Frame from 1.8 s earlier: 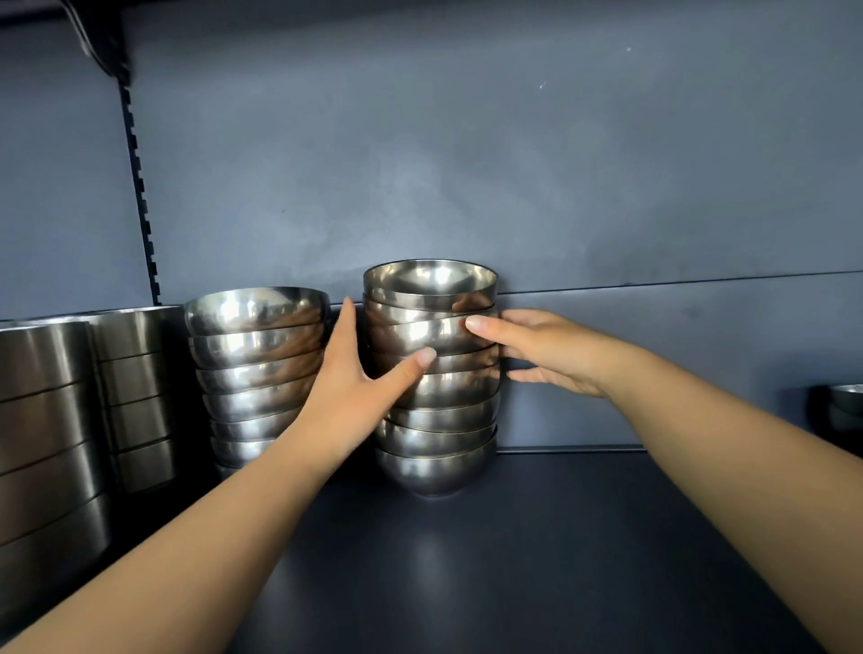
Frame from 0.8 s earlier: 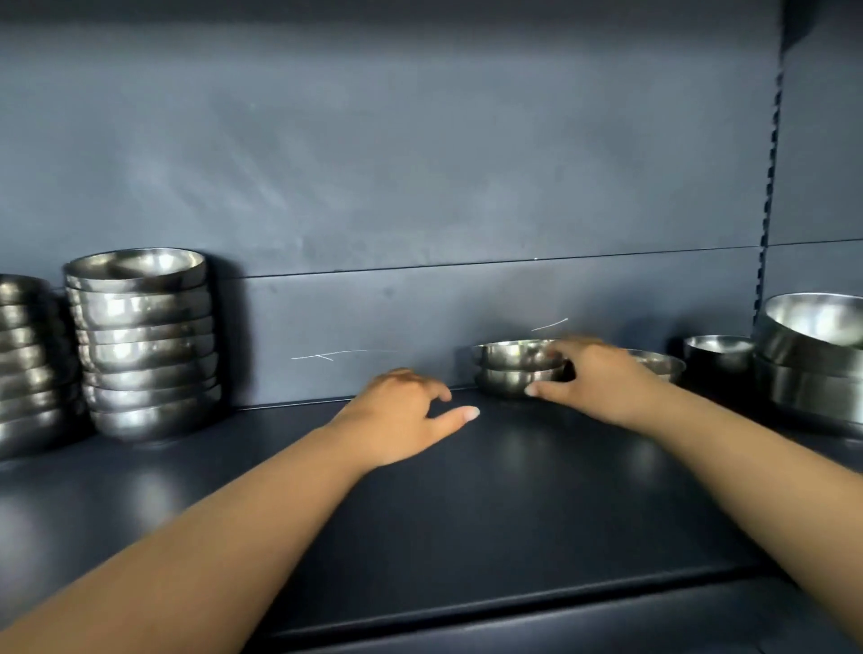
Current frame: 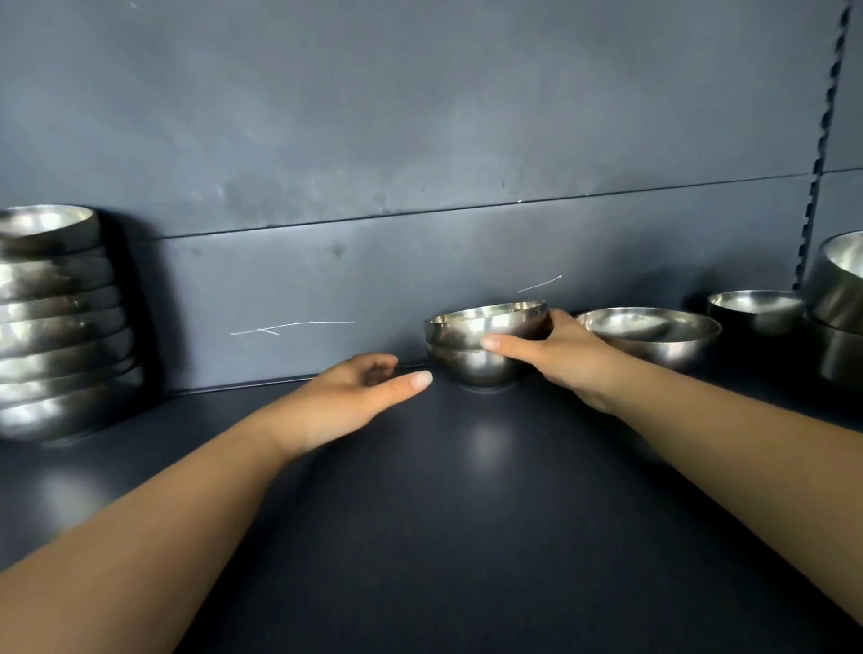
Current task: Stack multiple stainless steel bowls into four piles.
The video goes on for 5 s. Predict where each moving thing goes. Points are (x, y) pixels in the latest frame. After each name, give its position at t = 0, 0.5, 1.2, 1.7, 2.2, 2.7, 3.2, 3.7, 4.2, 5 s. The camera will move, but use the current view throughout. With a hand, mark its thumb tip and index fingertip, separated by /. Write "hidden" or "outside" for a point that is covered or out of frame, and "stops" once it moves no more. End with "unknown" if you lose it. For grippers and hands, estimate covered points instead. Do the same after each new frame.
pair of nested small steel bowls: (485, 345) (426, 379) (446, 388) (435, 384) (451, 403) (420, 403) (138, 427) outside outside outside
small rounded steel bowl: (650, 334) (650, 334) (627, 333) (514, 248) (457, 333) (431, 321) (217, 339) outside outside (61, 57)
left hand: (426, 374)/(406, 351) (416, 366)/(417, 339) (426, 369)/(426, 348) (422, 371)/(419, 339) (420, 381)/(434, 349) (392, 382)/(405, 343) (75, 423)/(117, 386) outside outside outside
right hand: (474, 342)/(500, 318) (467, 398)/(449, 349) (589, 338)/(661, 290) (531, 228)/(584, 210) (448, 335)/(482, 269) (442, 373)/(432, 332) (126, 306)/(178, 344) outside outside outside/(47, 94)

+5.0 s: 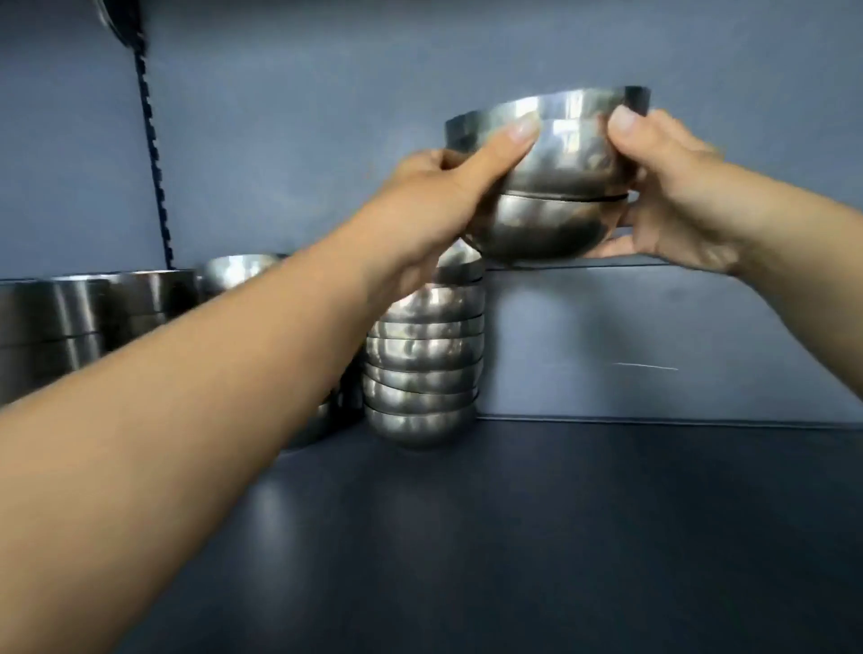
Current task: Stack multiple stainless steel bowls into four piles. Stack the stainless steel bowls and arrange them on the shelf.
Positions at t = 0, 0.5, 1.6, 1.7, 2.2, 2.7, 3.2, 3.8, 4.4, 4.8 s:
pair of nested small steel bowls: (550, 193) (602, 406) (579, 416) (578, 416) (576, 418) (574, 415) (587, 412) stops
small rounded steel bowl: (547, 111) (599, 351) (576, 363) (577, 362) (576, 363) (578, 362) stops
left hand: (541, 118)/(511, 176) (588, 377)/(574, 373) (575, 429)/(549, 395) (578, 428)/(545, 393) (571, 413)/(538, 374) (571, 412)/(527, 372) (728, 520)/(688, 451) outside outside outside
right hand: (586, 115)/(572, 142) (624, 373)/(639, 327) (608, 398)/(606, 381) (609, 397)/(614, 363) (574, 372)/(630, 312) (581, 370)/(647, 331) outside outside outside outside

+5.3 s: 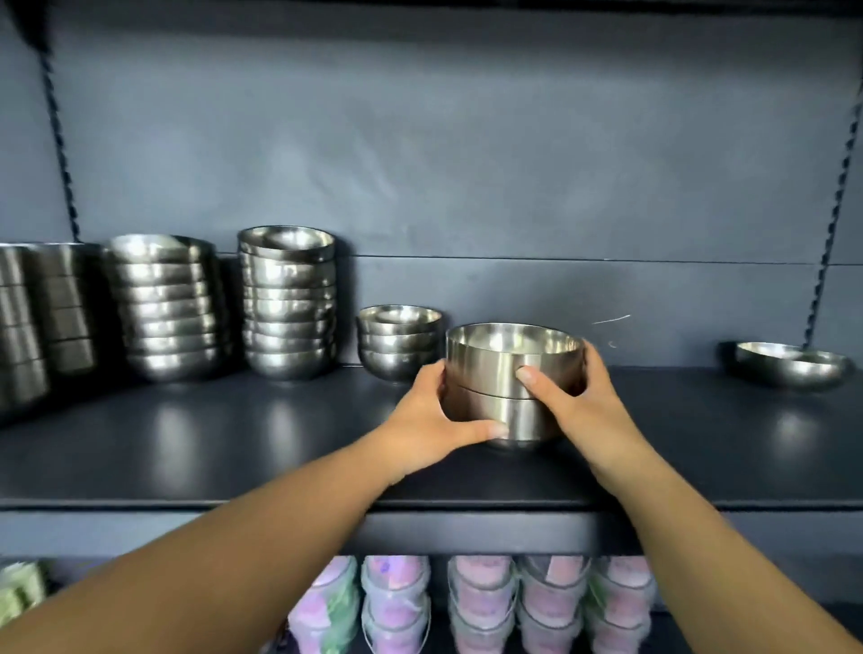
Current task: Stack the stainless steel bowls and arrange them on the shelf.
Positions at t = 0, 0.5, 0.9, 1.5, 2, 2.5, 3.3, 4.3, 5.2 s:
large straight-sided steel bowl: (514, 359) (223, 357) (156, 354) (133, 355) outside outside (1, 192) (8, 202) outside
large straight-sided steel bowl: (507, 418) (214, 417) (147, 413) (141, 414) (25, 208) outside outside outside outside
left hand: (509, 431)/(459, 361) (158, 427)/(138, 364) (77, 423)/(64, 358) (90, 425)/(47, 332) outside outside outside outside outside
right hand: (520, 372)/(546, 329) (140, 374)/(239, 340) (28, 372)/(147, 339) (0, 370)/(154, 308) outside/(63, 141) outside/(3, 80) (13, 197)/(61, 223) (35, 195)/(57, 211) (109, 218)/(92, 226)

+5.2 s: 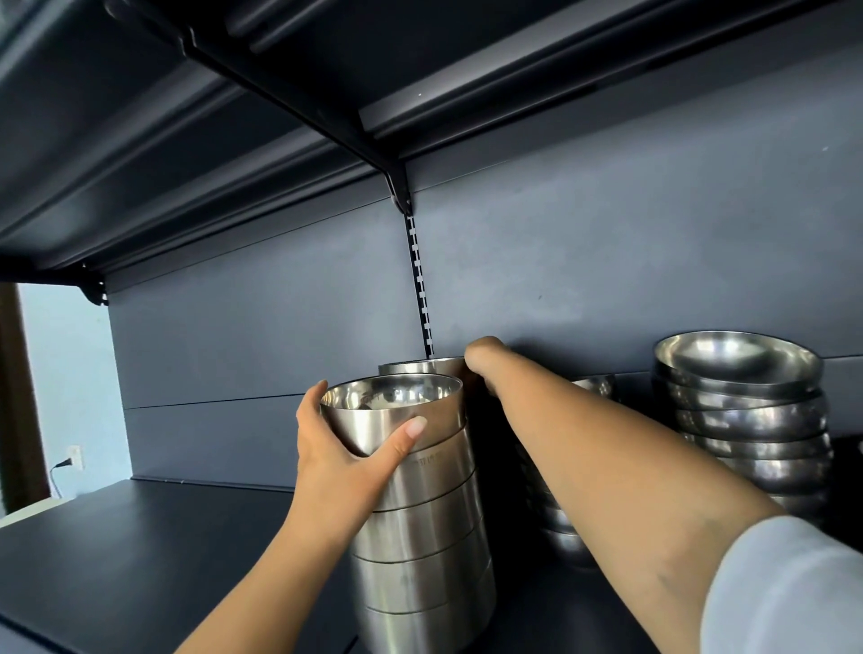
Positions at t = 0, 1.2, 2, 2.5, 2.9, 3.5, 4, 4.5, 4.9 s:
large straight-sided steel bowl: (429, 367) (466, 376) stops
large straight-sided steel bowl: (394, 413) (391, 417) (395, 415) (395, 418) (388, 418) (381, 417) (374, 416) stops
stack of four large steel bowls: (422, 546) (422, 546) (419, 544) (418, 547) (409, 549) (394, 558) stops
left hand: (416, 429)/(326, 363) (398, 414)/(313, 372) (388, 480)/(328, 432) (378, 573)/(357, 519) (376, 576)/(343, 542) (340, 590)/(351, 527) (355, 603)/(301, 546) unknown
right hand: (476, 356)/(470, 369) (457, 301)/(456, 312) (416, 477)/(450, 412) (406, 542)/(467, 449) (398, 551)/(459, 454) (395, 547)/(487, 477) (458, 626)/(511, 586) unknown

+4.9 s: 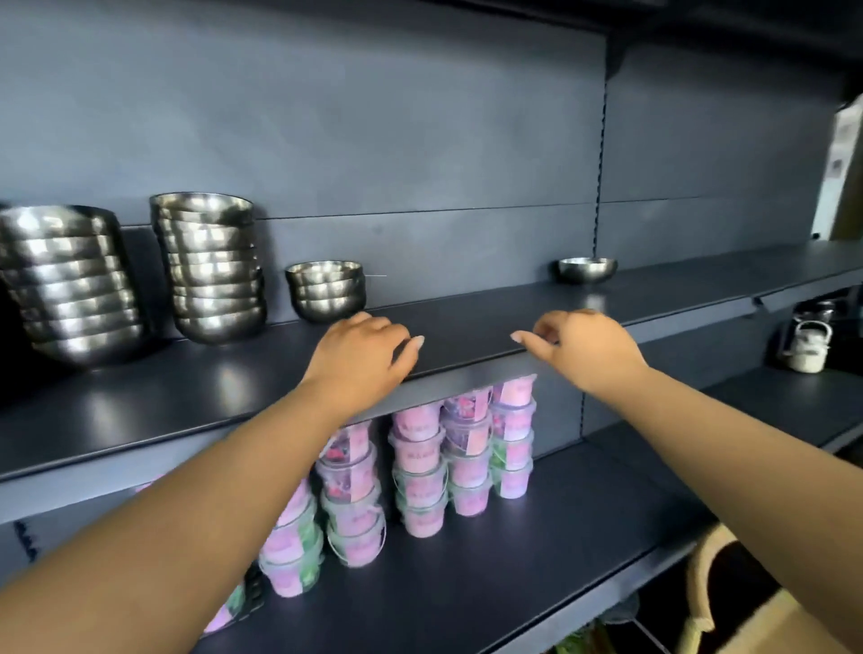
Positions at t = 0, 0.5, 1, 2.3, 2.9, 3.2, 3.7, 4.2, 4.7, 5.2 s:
small rounded steel bowl: (585, 270) (585, 270) (578, 270) (348, 243) (323, 261) stops
left hand: (421, 332)/(397, 338) (536, 291)/(506, 305) (544, 310)/(528, 314) (372, 334)/(359, 329) (349, 329)/(341, 342) (347, 329)/(333, 346) (279, 351)/(262, 363) outside outside outside
right hand: (513, 328)/(538, 335) (599, 287)/(621, 302) (584, 270)/(601, 255) (356, 233)/(362, 231) (323, 249)/(330, 249) (349, 254)/(360, 248) (332, 316)/(346, 314) (163, 383)/(202, 396) outside outside

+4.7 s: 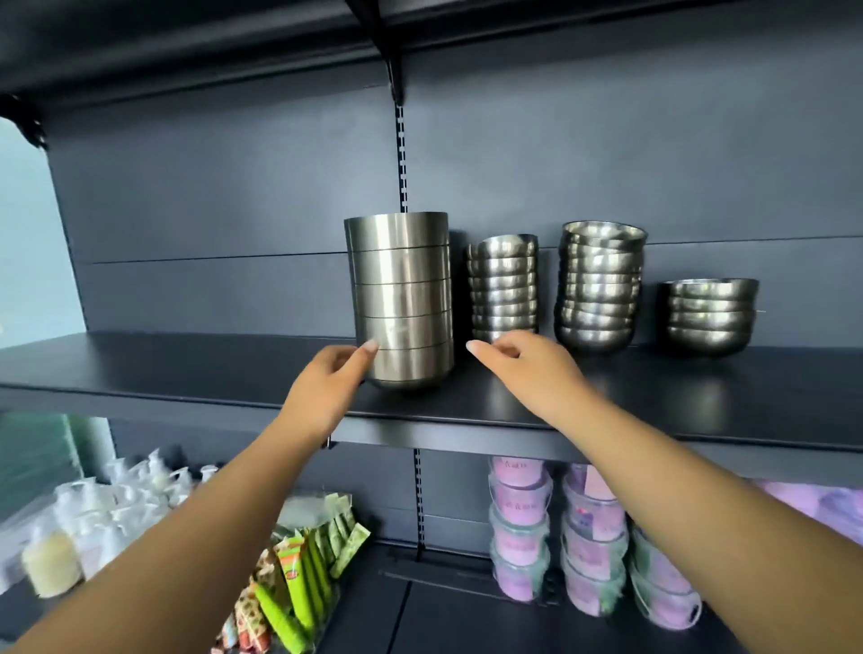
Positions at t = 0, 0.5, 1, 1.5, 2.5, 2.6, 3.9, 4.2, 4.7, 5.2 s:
large straight-sided steel bowl: (396, 231) (396, 231) (335, 227) (169, 230) (78, 247) (72, 248) (60, 250) stops
stack of four large steel bowls: (403, 318) (403, 318) (347, 320) (176, 317) (87, 306) (82, 304) (67, 299) stops
left hand: (371, 337)/(364, 347) (389, 304)/(342, 292) (337, 309)/(308, 286) (145, 306)/(139, 282) (63, 302)/(72, 288) (60, 300)/(63, 287) (30, 286)/(81, 296) (28, 291)/(78, 293) (26, 291)/(27, 280) (25, 330)/(55, 325)
right hand: (468, 341)/(489, 366) (426, 293)/(463, 282) (356, 296)/(403, 284) (183, 295)/(232, 284) (85, 291)/(136, 286) (78, 292)/(129, 286) (56, 301)/(102, 291) (62, 297)/(112, 295) (94, 300)/(122, 301) (63, 330)/(92, 332)

